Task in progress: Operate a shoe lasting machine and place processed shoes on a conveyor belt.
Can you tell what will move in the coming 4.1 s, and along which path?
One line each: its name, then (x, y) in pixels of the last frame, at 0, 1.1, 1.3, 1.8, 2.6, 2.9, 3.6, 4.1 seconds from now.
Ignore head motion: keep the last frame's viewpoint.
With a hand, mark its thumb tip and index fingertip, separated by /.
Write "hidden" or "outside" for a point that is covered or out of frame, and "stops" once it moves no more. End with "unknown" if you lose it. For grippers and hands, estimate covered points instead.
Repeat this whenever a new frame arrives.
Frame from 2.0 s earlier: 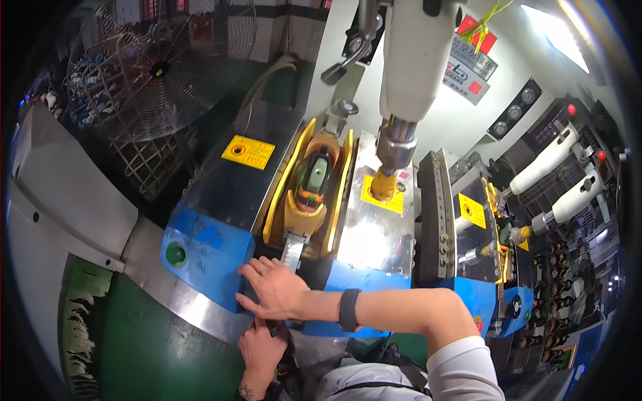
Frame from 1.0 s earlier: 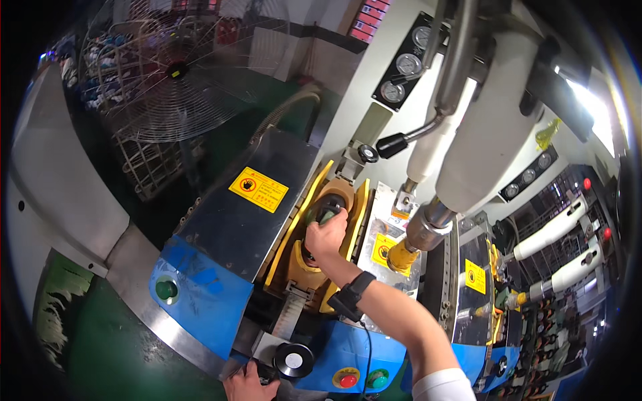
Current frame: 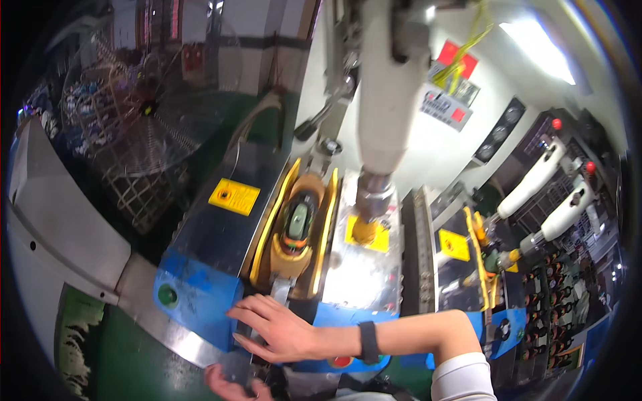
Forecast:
black and green sneaker on a last: hidden hidden hidden hidden outside (275, 395) outside hidden
left hand: (256, 376)/(217, 366) (332, 111)/(321, 125) (335, 108)/(325, 122) (337, 101)/(327, 110) outside outside/(258, 394) outside unknown
right hand: (242, 337)/(232, 313) (452, 3)/(449, 18) outside/(458, 21) (468, 7)/(460, 18) (371, 398)/(366, 379) outside outside outside

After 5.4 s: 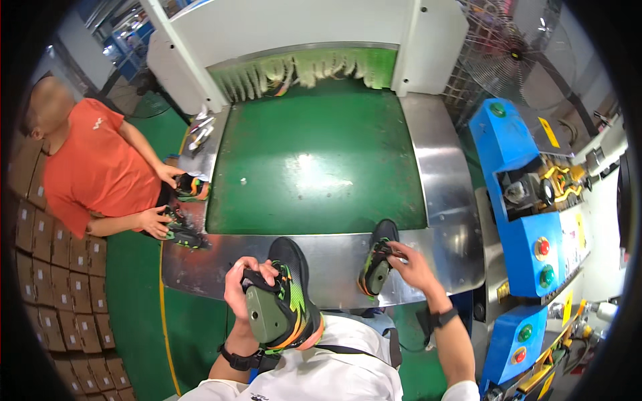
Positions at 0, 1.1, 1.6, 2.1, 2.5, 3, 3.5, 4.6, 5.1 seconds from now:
black and green sneaker on a last: (281, 299) (270, 315) (304, 307) (286, 302) (306, 267) (297, 272) (362, 269) outside hidden
black and green sneaker on a last: (378, 259) (378, 259) (378, 259) (378, 259) (378, 259) (371, 270) (393, 330) hidden hidden
left hand: (234, 262)/(255, 269) (188, 273)/(212, 277) (234, 253)/(259, 259) (245, 258)/(251, 266) (294, 264)/(296, 261) (288, 293)/(284, 274) (338, 285)/(372, 269) outside (292, 205)/(292, 195)
right hand: (390, 259)/(389, 244) (312, 338)/(300, 309) (329, 352)/(355, 298) (320, 347)/(330, 305) (364, 287)/(393, 268) (375, 293)/(372, 269) (359, 365)/(397, 350) outside (379, 270)/(383, 264)

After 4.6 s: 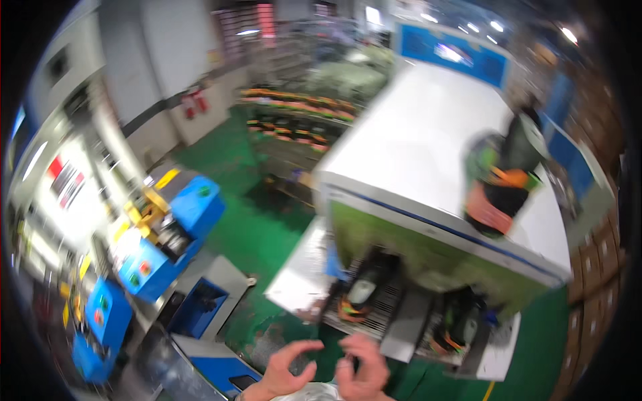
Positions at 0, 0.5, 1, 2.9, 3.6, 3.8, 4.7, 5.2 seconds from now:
black and green sneaker on a last: hidden hidden hidden outside outside (136, 339) (186, 167) (185, 162)
black and green sneaker on a last: hidden hidden hidden hidden (141, 200) (141, 200) (161, 210) (154, 209)
left hand: (315, 366)/(315, 343) outside outside outside outside (152, 375)/(149, 367) (162, 210)/(156, 211) (141, 213)/(140, 208)
right hand: (344, 360)/(349, 349) outside unknown

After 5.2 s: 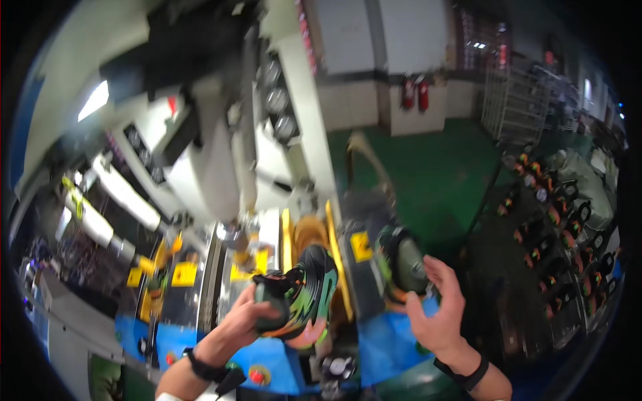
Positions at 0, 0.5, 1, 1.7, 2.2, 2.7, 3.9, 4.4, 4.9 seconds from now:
black and green sneaker on a last: (299, 299) outside outside outside outside outside outside outside outside
heel clamp slide with black knob: (340, 368) (341, 357) (341, 373) (319, 372) (319, 350) (342, 364) stops
left hand: (271, 315)/(275, 288) outside outside (227, 375)/(229, 374) (208, 394)/(210, 393) outside outside outside outside
right hand: (403, 300)/(419, 268) (318, 332)/(335, 317) (332, 395)/(320, 386) (313, 376)/(304, 365) (316, 365)/(307, 349) outside/(245, 400) outside outside outside

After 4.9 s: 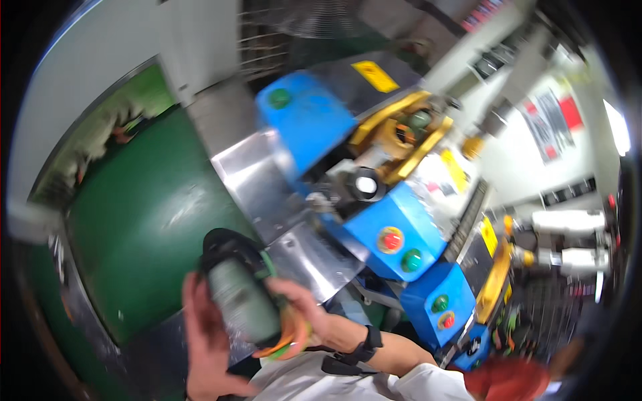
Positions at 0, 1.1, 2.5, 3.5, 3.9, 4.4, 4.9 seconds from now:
black and green sneaker on a last: hidden (517, 324) (516, 284) (501, 275) (497, 275) (498, 275) (506, 289)
left hand: (260, 377)/(195, 283) (308, 309)/(290, 289) (316, 314)/(319, 299) (326, 315)/(333, 300) (320, 317)/(326, 304) (348, 311)/(350, 300) (545, 235)/(558, 227)
right hand: (269, 282)/(231, 303) (512, 330)/(514, 324) (511, 293)/(514, 295) (489, 280)/(504, 279) (488, 279)/(498, 275) (487, 279)/(499, 276) (543, 283)/(551, 280)

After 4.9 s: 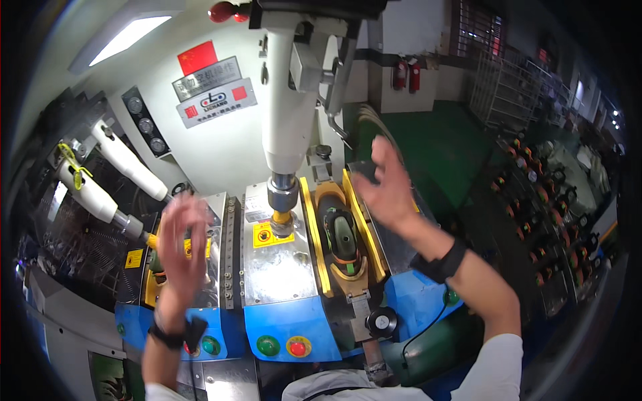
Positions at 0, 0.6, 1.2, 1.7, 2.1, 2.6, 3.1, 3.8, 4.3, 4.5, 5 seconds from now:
black and green sneaker on a last: (156, 262) (156, 262) (156, 262) (156, 262) (156, 262) (156, 262) (158, 257) outside outside outside outside
left hand: (199, 222)/(186, 199) outside/(219, 7) (174, 13)/(175, 5) (212, 358)/(208, 353) outside (157, 340)/(133, 327) (157, 252)/(157, 238) outside outside unknown
right hand: (356, 175)/(379, 141) (312, 132)/(321, 145) (324, 155)/(334, 165) (229, 343)/(230, 315) outside/(241, 390) outside outside outside outside outside outside

